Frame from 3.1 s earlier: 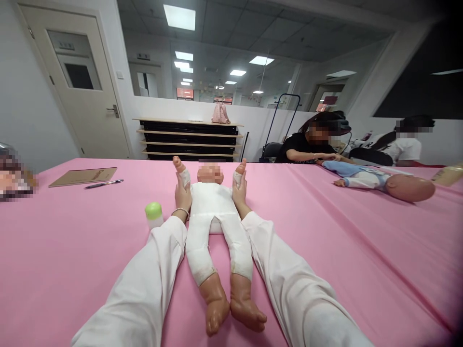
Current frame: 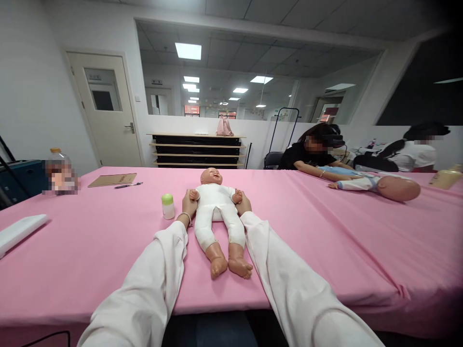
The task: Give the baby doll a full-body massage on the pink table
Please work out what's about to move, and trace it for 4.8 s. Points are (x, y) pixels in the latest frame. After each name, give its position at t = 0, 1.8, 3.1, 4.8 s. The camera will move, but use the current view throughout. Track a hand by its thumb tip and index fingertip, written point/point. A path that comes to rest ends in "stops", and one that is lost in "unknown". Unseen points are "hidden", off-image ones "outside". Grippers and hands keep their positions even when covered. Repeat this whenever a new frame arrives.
left hand: (195, 198)/(197, 194) (198, 187)/(191, 180) (195, 195)/(195, 188) (197, 195)/(195, 189)
right hand: (234, 196)/(235, 190) (234, 187)/(237, 182) (231, 191)/(233, 183) (236, 192)/(237, 186)

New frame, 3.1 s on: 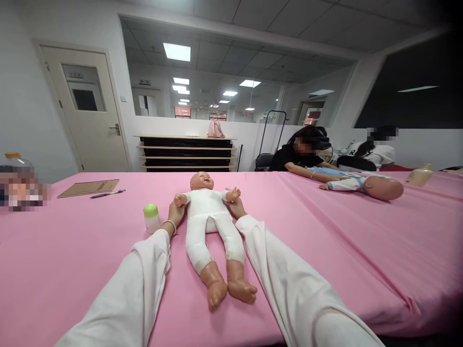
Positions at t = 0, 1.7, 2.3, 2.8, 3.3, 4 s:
left hand: (184, 202)/(184, 195) (186, 202)/(183, 195) (189, 186)/(186, 196) (183, 192)/(176, 187) (189, 205)/(189, 199) (189, 186)/(186, 200)
right hand: (223, 197)/(225, 187) (228, 198)/(229, 191) (223, 189)/(220, 191) (227, 192)/(228, 186) (225, 202)/(223, 198) (223, 191)/(223, 198)

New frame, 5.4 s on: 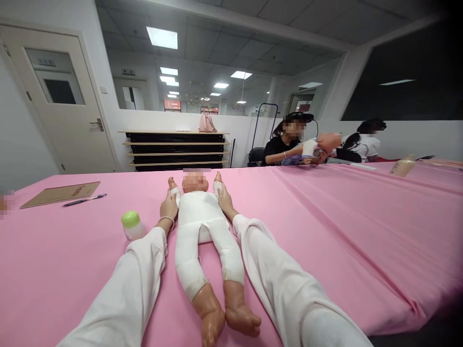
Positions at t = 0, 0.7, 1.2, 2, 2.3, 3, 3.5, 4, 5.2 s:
left hand: (175, 193)/(172, 190) (177, 194)/(165, 186) (175, 218)/(177, 205) (175, 188)/(173, 193) (173, 191)/(165, 186) (176, 216)/(178, 205) (177, 194)/(166, 185) (177, 187)/(176, 199) (179, 215)/(179, 203)

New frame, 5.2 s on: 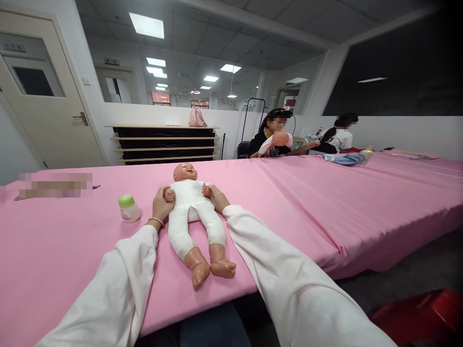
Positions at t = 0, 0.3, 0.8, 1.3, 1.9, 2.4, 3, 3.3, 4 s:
baby doll with white cloth body: (191, 203) (191, 198) (190, 190) (192, 195) (188, 204) (187, 206) (189, 208) (190, 208) (188, 205)
left hand: (171, 197)/(171, 188) (171, 186)/(163, 177) (166, 175)/(162, 174) (165, 175)/(164, 177) (166, 179)/(159, 174) (161, 197)/(163, 188) (165, 183)/(161, 180) (167, 182)/(165, 184) (164, 197)/(161, 191)
right hand: (208, 194)/(203, 187) (205, 187)/(204, 175) (202, 178)/(201, 169) (203, 168)/(201, 171) (202, 175)/(205, 176) (211, 198)/(205, 192) (207, 174)/(210, 168) (206, 177)/(209, 176) (210, 194)/(212, 180)

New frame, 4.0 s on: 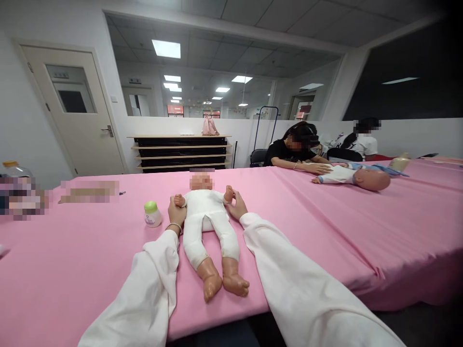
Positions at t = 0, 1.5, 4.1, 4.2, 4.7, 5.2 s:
left hand: (183, 205)/(180, 199) (186, 198)/(182, 192) (189, 198)/(182, 185) (190, 198)/(186, 185) (190, 199)/(189, 187) (187, 197)/(175, 187)
right hand: (226, 203)/(228, 190) (240, 192)/(245, 192) (226, 195)/(229, 182) (224, 195)/(224, 184) (222, 198)/(220, 187) (230, 195)/(237, 184)

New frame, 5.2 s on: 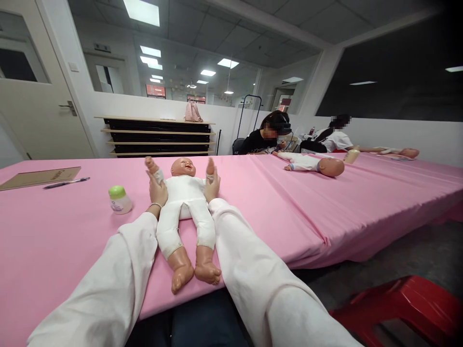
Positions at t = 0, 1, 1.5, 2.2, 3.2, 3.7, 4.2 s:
left hand: (162, 182)/(150, 172) (154, 185)/(133, 182) (171, 187)/(173, 175) (162, 183)/(147, 173) (162, 181)/(149, 170) (166, 184)/(165, 172) (163, 181)/(149, 170)
right hand: (209, 180)/(215, 169) (222, 182)/(229, 182) (193, 183)/(184, 179) (211, 180)/(219, 171) (212, 180)/(219, 170) (205, 181)/(202, 173) (214, 180)/(220, 170)

